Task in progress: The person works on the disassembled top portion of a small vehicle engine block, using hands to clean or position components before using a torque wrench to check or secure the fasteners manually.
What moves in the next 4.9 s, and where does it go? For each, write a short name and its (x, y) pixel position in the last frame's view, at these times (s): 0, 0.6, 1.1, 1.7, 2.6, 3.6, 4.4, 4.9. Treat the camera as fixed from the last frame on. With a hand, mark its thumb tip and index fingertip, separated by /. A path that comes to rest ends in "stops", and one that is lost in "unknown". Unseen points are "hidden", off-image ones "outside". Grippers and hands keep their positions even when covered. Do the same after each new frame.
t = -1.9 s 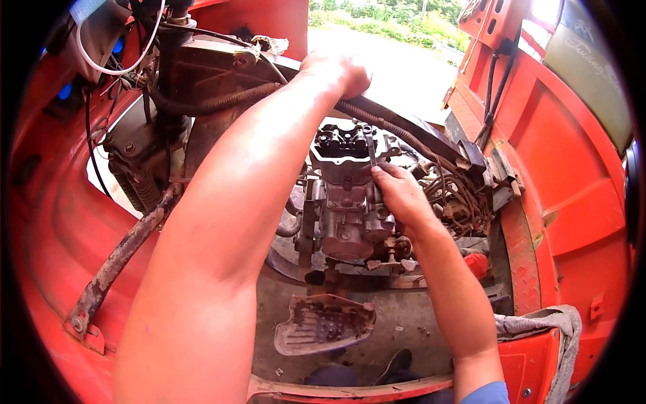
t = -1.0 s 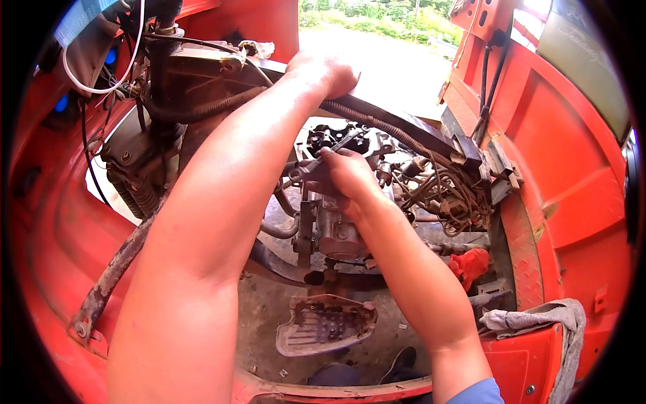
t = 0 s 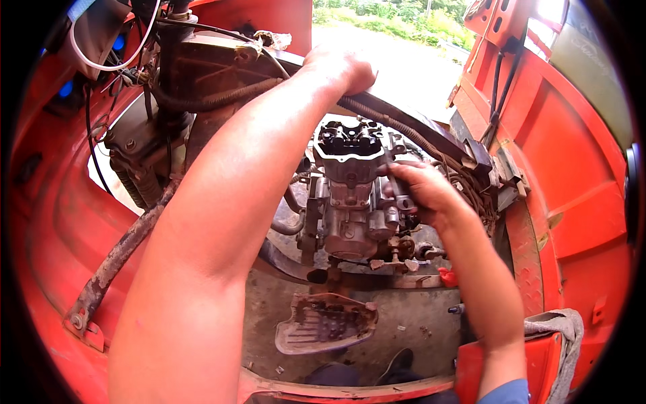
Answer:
metal socket wrench: (392, 166) (392, 167) (372, 170) (401, 166) (392, 167) (370, 168) (353, 166) (393, 171)
right hand: (385, 166)/(378, 168) (398, 167)/(388, 168) (371, 168)/(364, 170) (408, 170)/(399, 172) (394, 167)/(384, 167) (376, 164)/(368, 166) (351, 165)/(343, 169) (396, 176)/(386, 179)

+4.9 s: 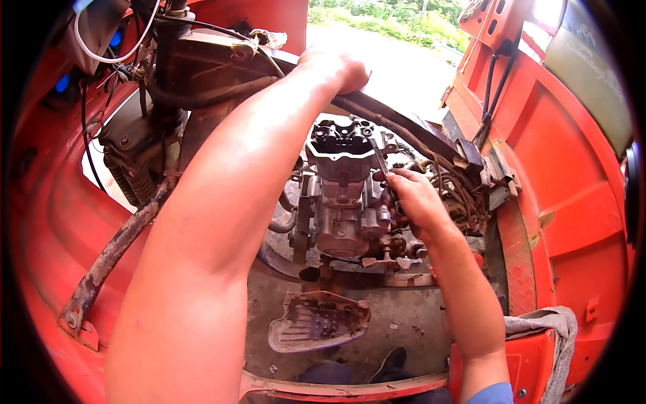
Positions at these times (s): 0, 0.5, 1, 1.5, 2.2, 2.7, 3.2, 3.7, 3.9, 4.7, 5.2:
metal socket wrench: (384, 169) (412, 160) (412, 160) (343, 161) (390, 170) (383, 166) (411, 159) (343, 159) (380, 167) (362, 166) (380, 165)
right hand: (387, 174)/(377, 177) (418, 163)/(412, 167) (415, 162)/(409, 163) (342, 160)/(332, 160) (392, 169)/(383, 172) (387, 168)/(377, 171) (410, 159)/(404, 164) (344, 157)/(334, 160) (381, 168)/(371, 169) (362, 163)/(353, 163) (383, 165)/(374, 168)

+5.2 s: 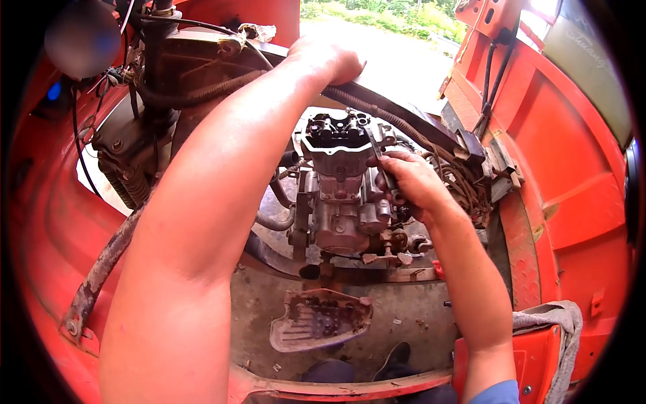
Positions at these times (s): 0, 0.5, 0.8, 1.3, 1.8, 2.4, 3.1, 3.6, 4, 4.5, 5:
metal socket wrench: (380, 159) (414, 149) (398, 158) (335, 149) (398, 156) (334, 146) (416, 153) (323, 148) (392, 161) (369, 158) (381, 164)
left hand: (365, 58)/(349, 58) (369, 60)/(354, 55) (373, 66)/(359, 62) (366, 59)/(353, 57) (365, 59)/(351, 58) (365, 58)/(354, 55) (369, 66)/(360, 65) (364, 58)/(353, 53) (363, 58)/(349, 56) (363, 57)/(351, 54) (368, 60)/(357, 56)
right hand: (383, 159)/(374, 162) (413, 149)/(409, 157) (399, 157)/(390, 161) (335, 146)/(324, 149) (402, 158)/(394, 162) (333, 147)/(325, 149) (416, 150)/(411, 157) (327, 145)/(316, 148) (394, 160)/(384, 161) (370, 158)/(359, 161) (379, 163)/(368, 167)

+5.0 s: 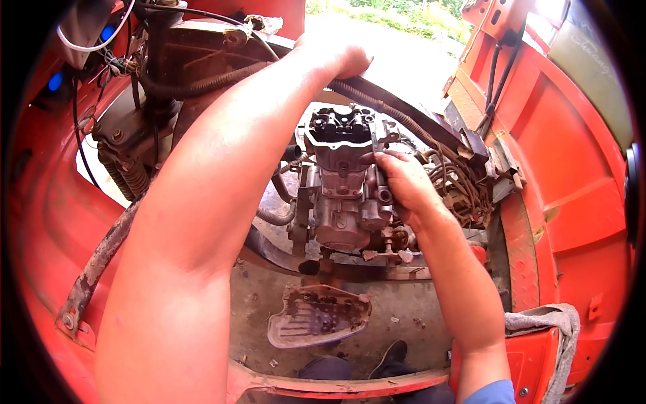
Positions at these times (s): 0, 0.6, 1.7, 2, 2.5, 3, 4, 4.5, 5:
metal socket wrench: (376, 158) (407, 141) (381, 162) (384, 159) (376, 159) (376, 160) (363, 157) (411, 144) (376, 154)
left hand: (364, 51)/(352, 47) (361, 58)/(359, 58) (368, 56)/(354, 50) (370, 53)/(355, 49) (354, 46)/(342, 41) (356, 48)/(344, 43) (357, 50)/(346, 49) (369, 57)/(355, 53) (361, 47)/(346, 46)
right hand: (375, 156)/(364, 160) (410, 141)/(403, 151) (378, 158)/(367, 164) (389, 158)/(378, 163) (373, 151)/(363, 156) (374, 155)/(362, 158) (364, 153)/(352, 153) (409, 141)/(404, 150) (375, 152)/(369, 157)

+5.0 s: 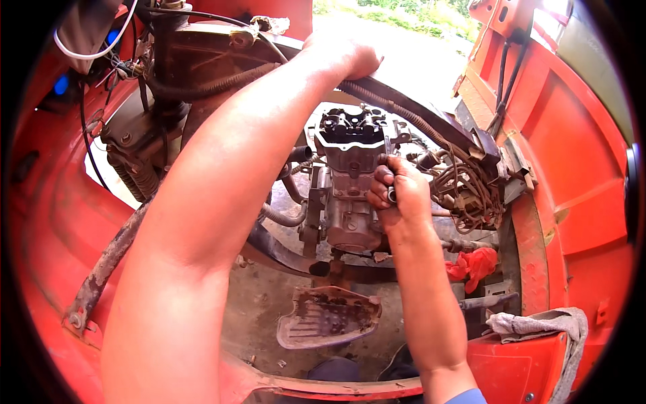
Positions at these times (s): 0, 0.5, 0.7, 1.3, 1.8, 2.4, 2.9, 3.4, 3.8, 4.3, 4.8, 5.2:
metal socket wrench: (389, 157) (395, 150) (362, 165) (294, 150) (316, 157) (338, 155) (318, 160) (310, 158) (310, 160) (312, 156) (337, 153) (319, 156)
right hand: (388, 154)/(382, 159) (396, 147)/(383, 152) (370, 163)/(355, 171) (282, 151)/(275, 155) (316, 154)/(306, 163) (332, 156)/(321, 156) (318, 160)/(303, 166) (309, 156)/(299, 162) (311, 158)/(301, 165) (311, 154)/(301, 158) (333, 154)/(324, 161) (306, 155)/(295, 160)

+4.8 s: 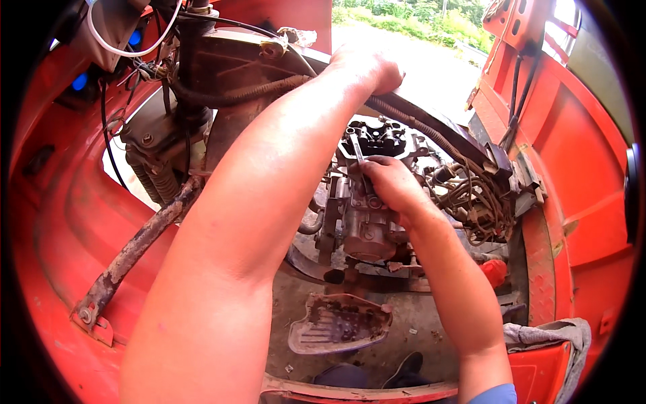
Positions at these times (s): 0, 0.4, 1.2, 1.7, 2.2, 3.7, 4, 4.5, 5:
metal socket wrench: (362, 165) (345, 167) (371, 163) (345, 168) (355, 168) (371, 158) (368, 163) (342, 170) (343, 166)
left hand: (398, 68)/(384, 67) (394, 68)/(379, 66) (402, 72)/(386, 69) (403, 74)/(385, 72) (401, 71)/(386, 68) (402, 70)/(386, 67) (402, 70)/(385, 66) (411, 74)/(385, 69) (403, 72)/(380, 68)
right hand: (359, 166)/(350, 173) (333, 165)/(321, 170) (370, 160)/(360, 166) (342, 165)/(329, 171) (357, 167)/(350, 165) (371, 158)/(363, 164) (367, 165)/(358, 168) (342, 163)/(328, 170) (343, 162)/(329, 170)

